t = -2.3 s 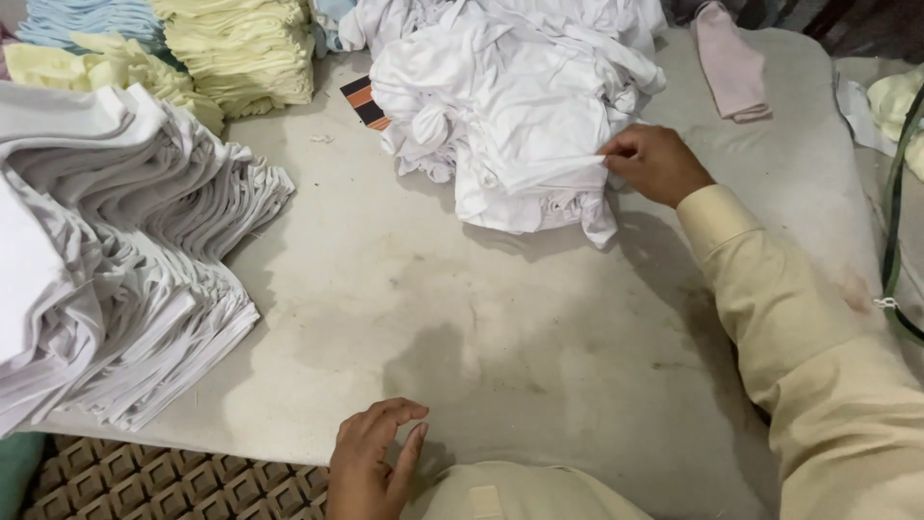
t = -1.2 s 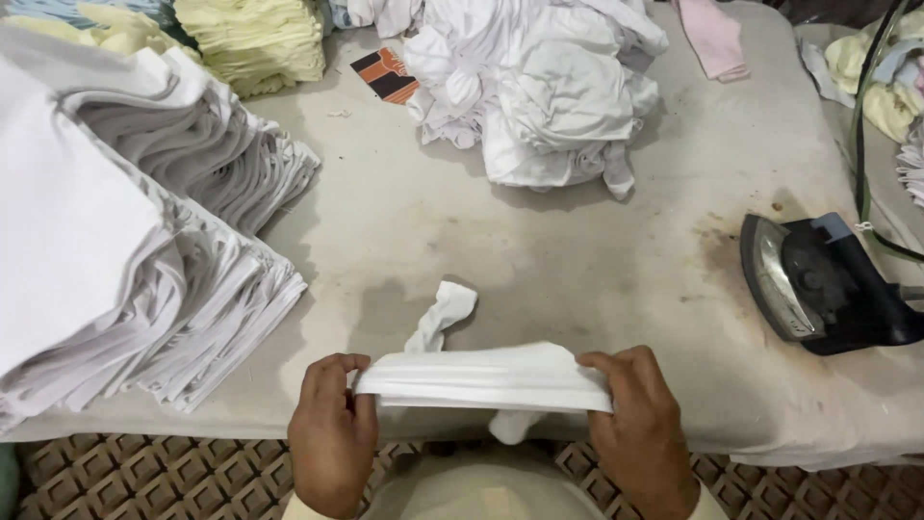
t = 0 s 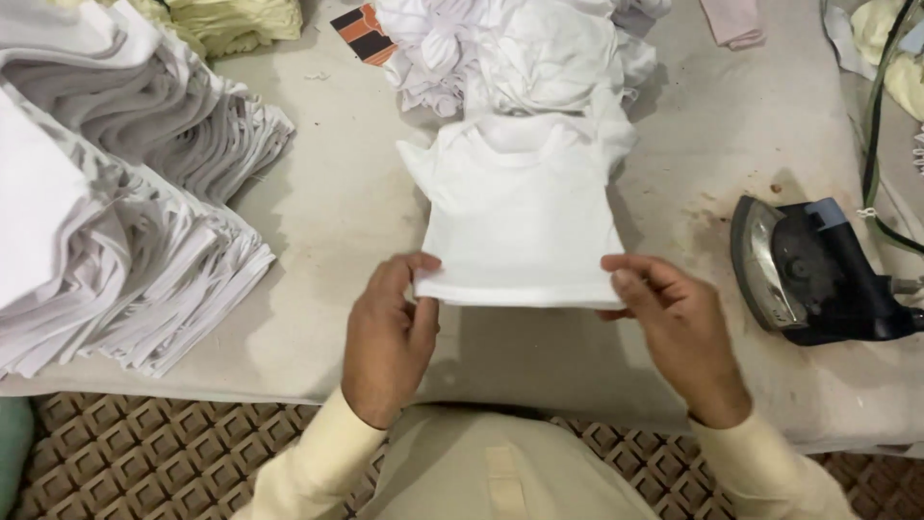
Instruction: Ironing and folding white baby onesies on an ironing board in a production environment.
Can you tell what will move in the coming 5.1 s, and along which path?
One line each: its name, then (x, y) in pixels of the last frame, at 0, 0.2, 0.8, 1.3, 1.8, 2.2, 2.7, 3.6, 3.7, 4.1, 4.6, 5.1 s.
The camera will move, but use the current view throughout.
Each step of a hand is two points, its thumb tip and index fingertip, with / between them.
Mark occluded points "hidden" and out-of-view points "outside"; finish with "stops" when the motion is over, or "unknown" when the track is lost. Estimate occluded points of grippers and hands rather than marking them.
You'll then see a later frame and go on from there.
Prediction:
white long-sleeved baby shirt: (520, 214) (521, 297) (526, 297) (514, 292) (513, 287) (515, 287) (516, 292) (523, 292) (524, 293) (524, 285) (526, 280) (515, 279)
left hand: (427, 296)/(438, 274) (454, 383)/(465, 358) (364, 232)/(353, 247) (370, 265)/(366, 273) (373, 272)/(342, 259) (426, 270)/(410, 230) (511, 359)/(500, 302) (538, 229)/(530, 224) (536, 231)/(537, 218) (540, 227)/(547, 211) (589, 263)/(567, 219) (589, 265)/(568, 216)
right hand: (618, 284)/(602, 267) (593, 367)/(582, 343) (678, 226)/(682, 205) (479, 245)/(473, 225) (479, 263)/(471, 237) (470, 348)/(471, 329) (534, 373)/(523, 342) (664, 233)/(675, 225) (660, 238)/(670, 224) (665, 248)/(663, 227) (592, 259)/(610, 223) (807, 232)/(841, 228)

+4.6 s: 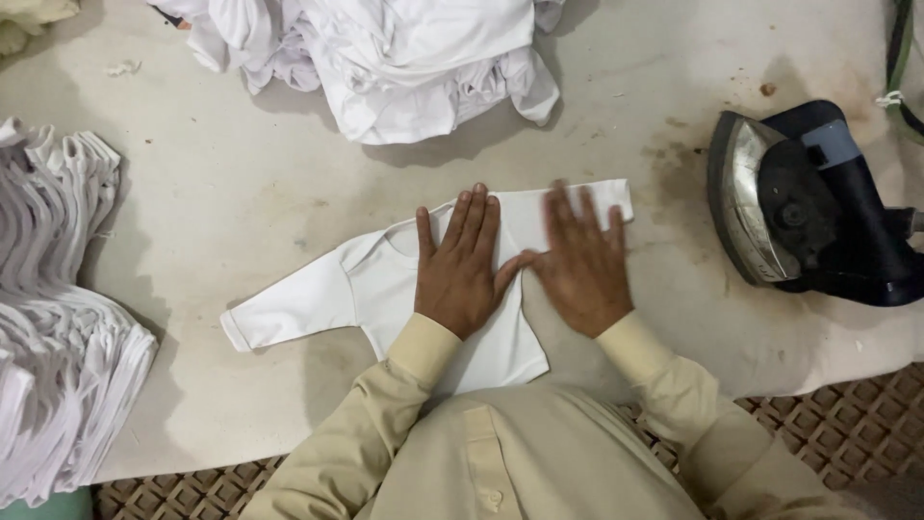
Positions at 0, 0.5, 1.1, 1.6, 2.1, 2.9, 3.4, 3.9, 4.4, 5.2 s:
white long-sleeved baby shirt: (450, 298) (436, 300) (433, 307) (436, 331) (424, 322) (426, 335) stops
black and silver steam iron: (797, 211) (797, 209) (526, 252) (449, 241) (385, 270) (240, 348) (400, 332) (399, 364) (419, 330) (406, 338)
left hand: (524, 258)/(493, 201) (524, 260)/(490, 201) (547, 373)/(531, 359) (378, 349)/(365, 330) (247, 339)/(235, 306) (177, 385)/(159, 368) (245, 366)/(242, 351) (238, 375)/(227, 359) stops
right hand: (528, 251)/(545, 198) (799, 166)/(845, 149) (490, 235)/(503, 198) (425, 239)/(430, 188) (356, 279)/(352, 235) (195, 363)/(207, 322) (360, 312)/(393, 270) (351, 336)/(382, 288) (374, 285)/(411, 258) (370, 297)/(410, 262)

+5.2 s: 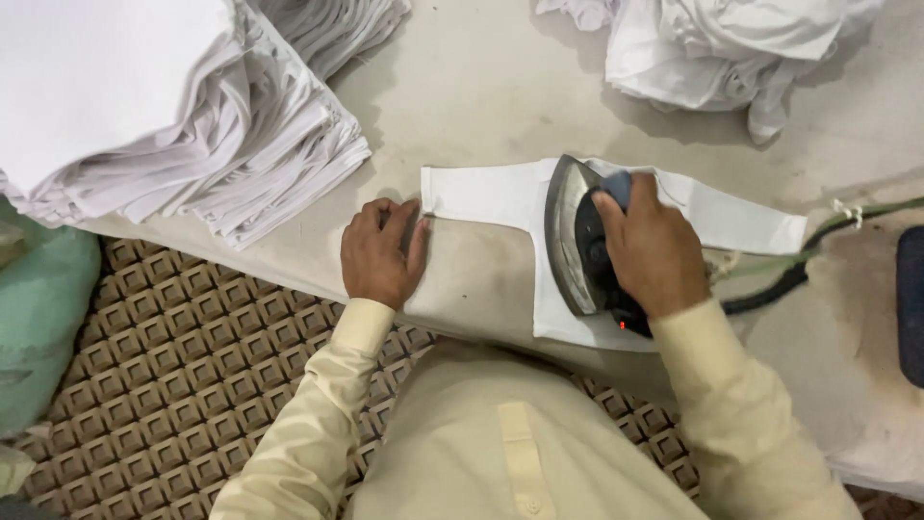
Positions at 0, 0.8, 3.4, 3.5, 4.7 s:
white long-sleeved baby shirt: hidden hidden outside outside (654, 212)
black and silver steam iron: (606, 246) (708, 315) outside stops
left hand: (421, 224)/(410, 210) (600, 295)/(583, 243) unknown
right hand: (599, 196)/(632, 189) (723, 272)/(734, 279) (461, 183)/(448, 151) (531, 198)/(527, 180) (838, 206)/(829, 186)

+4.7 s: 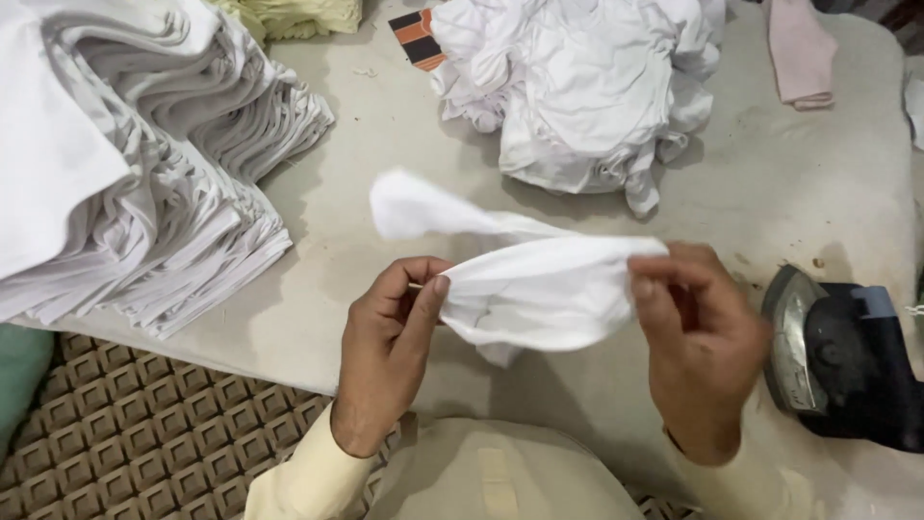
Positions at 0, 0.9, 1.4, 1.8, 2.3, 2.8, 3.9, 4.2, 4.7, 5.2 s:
white long-sleeved baby shirt: (534, 286) (463, 346) (491, 335) (533, 284) (528, 328) (530, 345) (525, 327) (521, 325) (520, 325) (513, 331)
left hand: (442, 285)/(458, 282) (344, 373)/(365, 352) (332, 339)/(357, 351) (367, 256)/(396, 235) (454, 405)/(456, 393) (349, 243)/(347, 244) (373, 267)/(352, 250) (354, 286)/(325, 261) (507, 292)/(483, 245) (494, 379)/(496, 354)
right hand: (631, 282)/(624, 266) (534, 420)/(545, 408) (617, 410)/(636, 439) (655, 333)/(642, 302) (593, 415)/(586, 401) (686, 268)/(697, 244) (504, 273)/(500, 266) (489, 276)/(478, 254) (447, 421)/(451, 409) (600, 393)/(601, 372)

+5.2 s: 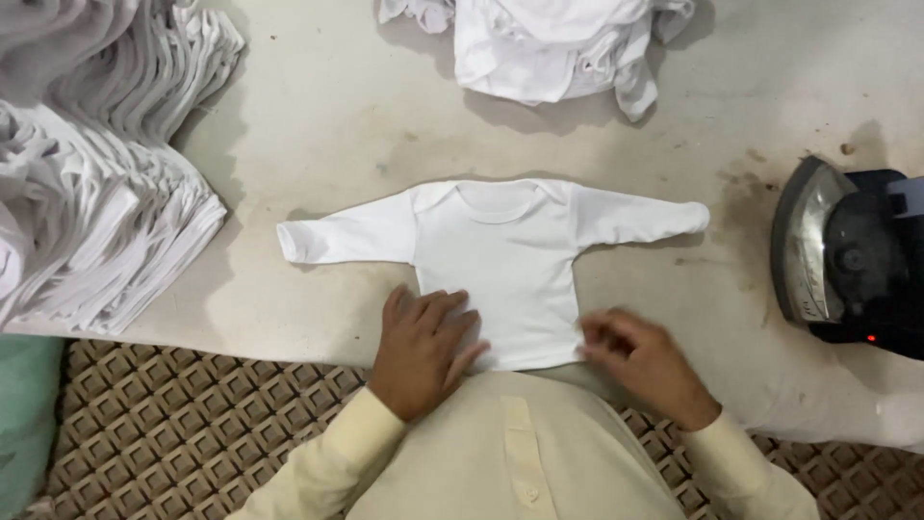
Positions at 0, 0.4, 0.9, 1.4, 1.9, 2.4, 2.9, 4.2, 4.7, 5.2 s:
black and silver steam iron: (849, 254) (849, 254) (849, 254) (849, 254) (849, 254) (849, 254) (813, 243) (497, 225) (427, 211) (299, 258)
left hand: (478, 335)/(478, 308) (517, 203)/(516, 201) (529, 176)/(499, 174) (522, 175)/(521, 174) (594, 232)/(564, 177) (594, 237)/(565, 178) (588, 237)/(562, 173) (309, 247)/(291, 248) (287, 266)/(268, 242) (216, 271)/(209, 262)
right hand: (594, 332)/(595, 308) (716, 186)/(743, 167) (686, 206)/(699, 173) (690, 211)/(688, 177) (686, 221)/(692, 180) (641, 217)/(670, 173) (823, 228)/(855, 195) (484, 210)/(487, 179) (411, 227)/(412, 198) (259, 263)/(276, 232)

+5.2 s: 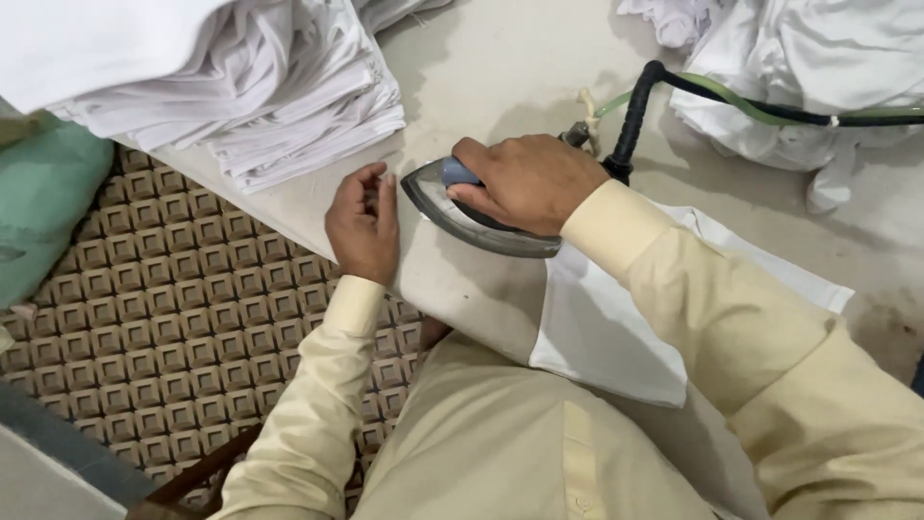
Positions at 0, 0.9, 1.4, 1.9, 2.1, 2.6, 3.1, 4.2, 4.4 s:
white long-sleeved baby shirt: (621, 296) (621, 296) (621, 296) (621, 296) (621, 296) (541, 271) outside outside outside
black and silver steam iron: (494, 202) (611, 223) (691, 392) (858, 506) outside stops
left hand: (383, 177)/(379, 165) (441, 195)/(402, 165) (459, 205)/(437, 180) (613, 344)/(618, 273) (599, 301)/(601, 239) (374, 167)/(371, 162) outside (552, 308)/(568, 300) (618, 325)/(637, 320)
right hand: (455, 190)/(471, 167) (610, 162)/(644, 162) (682, 377)/(715, 355) (901, 463)/(882, 437) outside (697, 261)/(701, 243) outside (802, 159)/(845, 127) (830, 109)/(850, 86)

